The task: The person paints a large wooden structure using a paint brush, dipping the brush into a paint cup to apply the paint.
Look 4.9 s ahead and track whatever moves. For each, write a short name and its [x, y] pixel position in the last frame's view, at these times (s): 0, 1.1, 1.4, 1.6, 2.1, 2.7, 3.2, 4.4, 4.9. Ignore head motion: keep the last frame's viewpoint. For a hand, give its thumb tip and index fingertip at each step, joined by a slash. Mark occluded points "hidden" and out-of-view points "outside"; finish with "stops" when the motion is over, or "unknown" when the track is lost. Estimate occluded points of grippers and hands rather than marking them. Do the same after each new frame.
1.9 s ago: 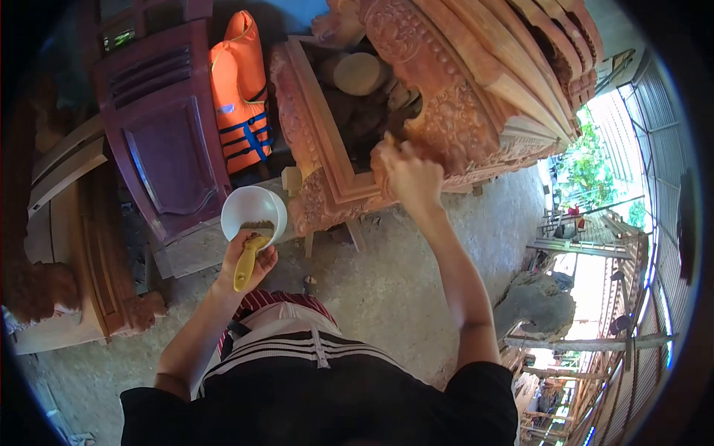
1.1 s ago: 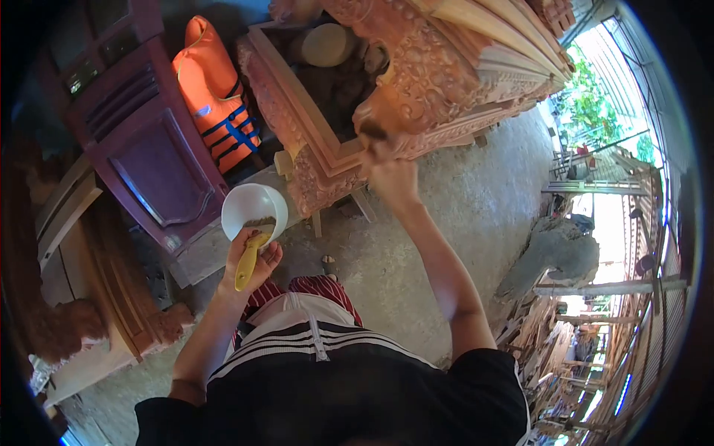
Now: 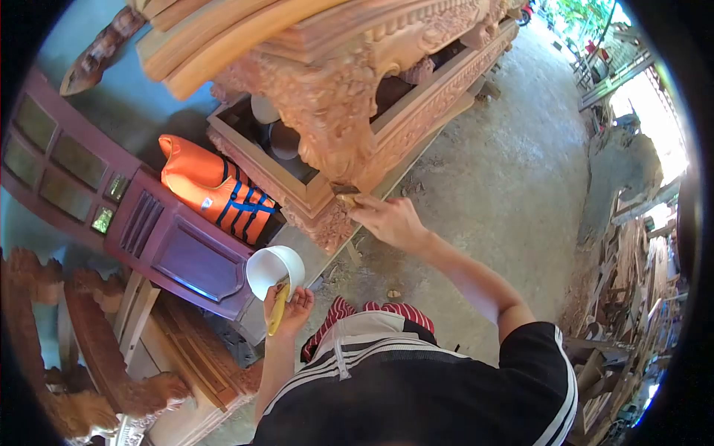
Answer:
white plastic paint cup: [276, 272] [295, 275] [302, 272] [298, 273] [300, 272] [288, 279] [296, 268] [302, 288] [302, 277]
yellow-handled brush: [279, 303] [299, 312] [304, 309] [302, 307] [303, 307] [294, 312] [298, 304] [311, 315] [303, 308]
wooden-handled paint brush: [353, 197] [401, 141] [369, 201] [387, 165] [396, 185] [393, 155] [358, 202] [350, 230] [381, 181]
left hand: [276, 285]/[284, 286] [301, 287]/[310, 285] [308, 285]/[315, 285] [304, 285]/[313, 283] [305, 284]/[314, 284] [294, 290]/[301, 291] [298, 280]/[305, 282] [304, 297]/[312, 296] [307, 288]/[314, 288]
right hand: [369, 212]/[360, 209] [402, 153]/[399, 146] [380, 210]/[373, 201] [391, 189]/[386, 181] [401, 182]/[396, 180] [409, 162]/[404, 159] [363, 211]/[360, 205] [362, 230]/[355, 227] [390, 192]/[384, 184]

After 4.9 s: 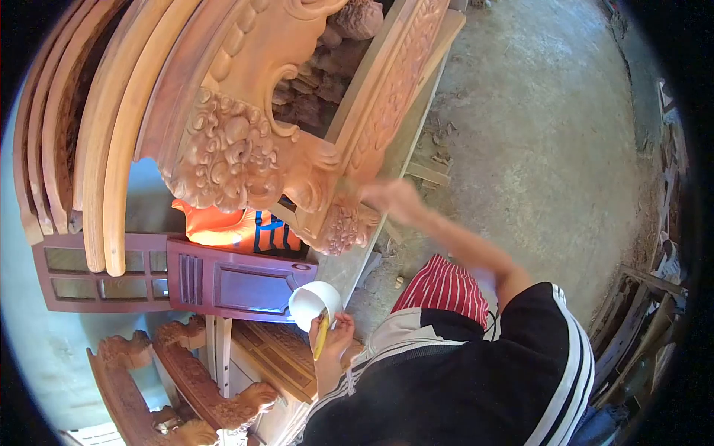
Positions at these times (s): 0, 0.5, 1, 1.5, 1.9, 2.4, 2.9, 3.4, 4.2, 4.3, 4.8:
white plastic paint cup: [315, 304] [330, 301] [328, 293] [339, 281] [367, 237] [381, 236] [394, 242] [395, 241] [384, 277] [382, 292] [375, 313]
yellow-handled brush: [321, 333] [335, 329] [331, 321] [344, 305] [378, 265] [394, 262] [410, 268] [415, 265] [405, 304] [402, 315] [395, 334]
wooden-handled paint brush: [357, 190] [360, 209] [358, 201] [425, 31] [397, 75] [411, 92] [440, 53] [435, 70] [411, 131] [415, 127] [395, 145]
left hand: [320, 315]/[330, 311] [335, 311]/[346, 305] [333, 302]/[343, 299] [343, 287]/[357, 284] [375, 245]/[384, 242] [389, 241]/[397, 237] [401, 248]/[409, 246] [405, 245]/[411, 244] [394, 285]/[401, 282] [390, 298]/[397, 294] [383, 321]/[391, 316]
right hand: [371, 198]/[362, 191] [372, 211]/[364, 207] [374, 211]/[362, 202] [428, 50]/[419, 42] [411, 75]/[403, 75] [425, 93]/[419, 91] [452, 54]/[446, 56] [457, 73]/[442, 76] [424, 128]/[418, 133] [423, 130]/[417, 133] [413, 136]/[409, 141]

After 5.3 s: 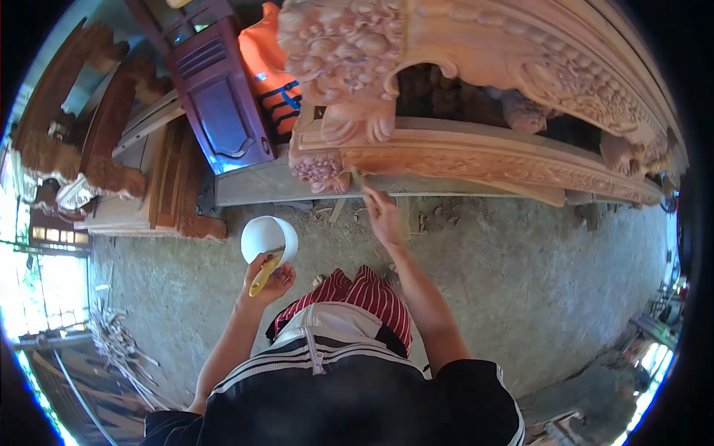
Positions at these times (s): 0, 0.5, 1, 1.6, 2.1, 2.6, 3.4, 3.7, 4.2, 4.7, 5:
white plastic paint cup: [269, 241] [243, 260] [218, 270] [212, 264] [208, 272] [207, 275] [218, 291] [233, 295] [247, 300] [236, 290] [215, 289]
yellow-handled brush: [266, 271] [244, 287] [219, 297] [214, 290] [212, 297] [216, 295] [231, 312] [247, 314] [265, 318] [253, 308] [229, 306]
wooden-handled paint brush: [361, 183] [336, 182] [338, 188] [339, 183] [279, 185] [299, 199] [303, 190] [334, 187] [324, 174] [287, 176] [269, 160]
left hand: [267, 255]/[273, 257] [244, 271]/[252, 271] [217, 280]/[225, 281] [210, 275]/[218, 275] [207, 283]/[215, 283] [211, 283]/[216, 284] [223, 298]/[227, 298] [240, 303]/[245, 302] [256, 306]/[261, 305] [245, 298]/[249, 296] [221, 296]/[227, 293]
right hand: [377, 195]/[377, 188] [338, 192]/[338, 187] [349, 199]/[351, 190] [344, 198]/[351, 192] [284, 198]/[287, 180] [309, 209]/[295, 194] [312, 204]/[305, 192] [343, 200]/[335, 188] [343, 193]/[329, 176] [303, 193]/[291, 178] [271, 156]/[274, 149]

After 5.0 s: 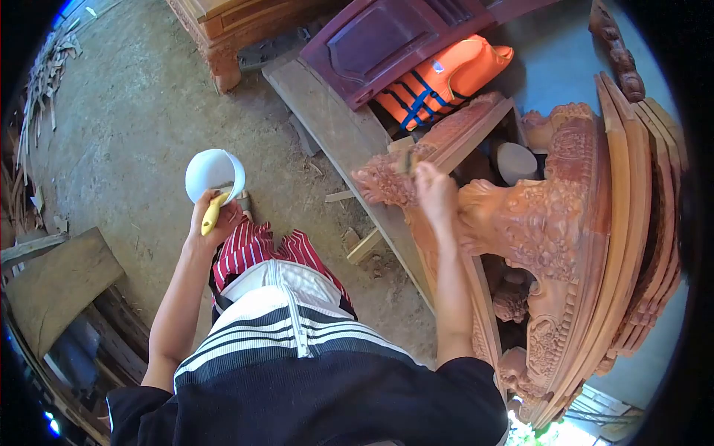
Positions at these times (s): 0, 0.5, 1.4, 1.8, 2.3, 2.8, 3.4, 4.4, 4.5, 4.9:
white plastic paint cup: [214, 176] [186, 149] [196, 132] [193, 129] [209, 114] [231, 97] [277, 25] [299, 26] [306, 27] [329, 24]
yellow-handled brush: [214, 209] [183, 175] [190, 159] [189, 154] [204, 139] [226, 121] [261, 40] [286, 35] [294, 36] [316, 33]
wooden-handled paint brush: [409, 165] [422, 152] [402, 151] [391, 136] [392, 128] [442, 91] [473, 93] [503, 84] [487, 87] [459, 96]
left hand: [215, 191]/[223, 192] [186, 161]/[193, 162] [193, 144]/[198, 147] [193, 138]/[201, 141] [209, 125]/[214, 126] [231, 105]/[238, 110] [270, 30]/[273, 35] [295, 28]/[298, 35] [302, 29]/[305, 35] [323, 26]/[326, 30]
right hand: [419, 171]/[421, 165] [431, 148]/[431, 148] [408, 140]/[407, 147] [392, 129]/[396, 134] [387, 118]/[396, 126] [439, 86]/[445, 93] [470, 89]/[473, 106] [499, 87]/[499, 88] [494, 91]/[493, 92] [460, 93]/[460, 98]

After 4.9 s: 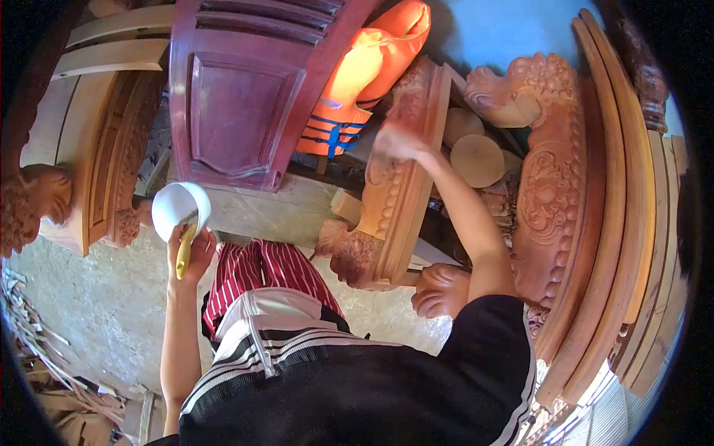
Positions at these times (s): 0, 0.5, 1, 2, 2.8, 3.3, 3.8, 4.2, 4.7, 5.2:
white plastic paint cup: [181, 210] [159, 225] [159, 225] [156, 224] [141, 248] [186, 246] [262, 300] [276, 318] [278, 312] [290, 311]
yellow-handled brush: [186, 245] [168, 256] [168, 256] [163, 255] [144, 274] [172, 279] [234, 326] [251, 344] [253, 340] [265, 340]
wooden-handled paint brush: [382, 147] [396, 142] [383, 144] [373, 199] [321, 265] [332, 273] [325, 277] [346, 280] [352, 293] [340, 277]
left hand: [180, 224]/[187, 224] [163, 238]/[170, 235] [161, 238]/[169, 236] [158, 237]/[164, 237] [140, 258]/[146, 259] [177, 258]/[185, 260] [254, 309]/[257, 308] [270, 330]/[266, 323] [272, 324]/[268, 318] [283, 325]/[278, 317]
right hand: [381, 145]/[385, 148] [391, 127]/[393, 129] [383, 135]/[382, 133] [371, 209]/[376, 209] [319, 275]/[324, 273] [341, 281]/[339, 276] [329, 286]/[328, 280] [345, 291]/[345, 284] [349, 306]/[349, 297] [334, 287]/[334, 281]

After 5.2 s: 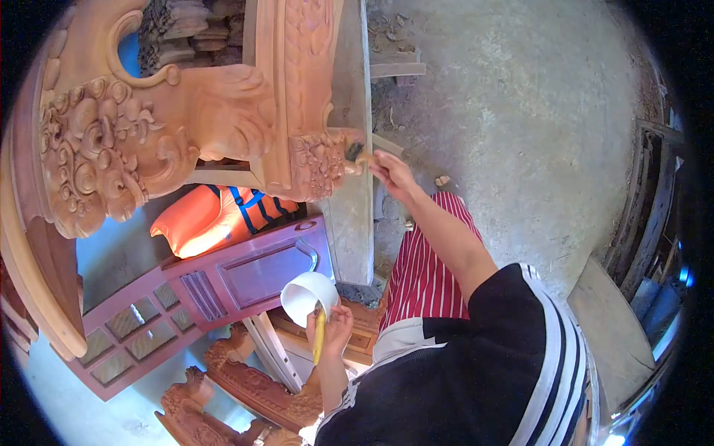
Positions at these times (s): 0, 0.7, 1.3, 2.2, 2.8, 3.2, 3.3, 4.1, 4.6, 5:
white plastic paint cup: [309, 299] [309, 317] [320, 313] [311, 328] [313, 319] [340, 303] [347, 306] [383, 386] [404, 403] [384, 406]
yellow-handled brush: [319, 332] [325, 346] [334, 342] [327, 344] [335, 331] [367, 318] [375, 323] [403, 387] [419, 401] [395, 403]
wooden-handled paint brush: [363, 157] [370, 163] [358, 136] [301, 184] [292, 243] [319, 366] [331, 354] [354, 426] [334, 444] [286, 430]
left hand: [316, 310]/[327, 301] [319, 325]/[326, 316] [328, 322]/[336, 316] [316, 335]/[324, 327] [321, 325]/[326, 320] [344, 314]/[346, 307] [347, 319]/[346, 311] [389, 388]/[389, 383] [410, 405]/[410, 400] [388, 407]/[388, 401]
right hand: [378, 162]/[373, 161] [380, 153]/[378, 158] [378, 130]/[372, 129] [322, 203]/[319, 196] [309, 261]/[307, 254] [322, 367]/[318, 363] [338, 356]/[335, 353] [348, 424]/[348, 421] [326, 443]/[323, 441] [287, 429]/[286, 427]

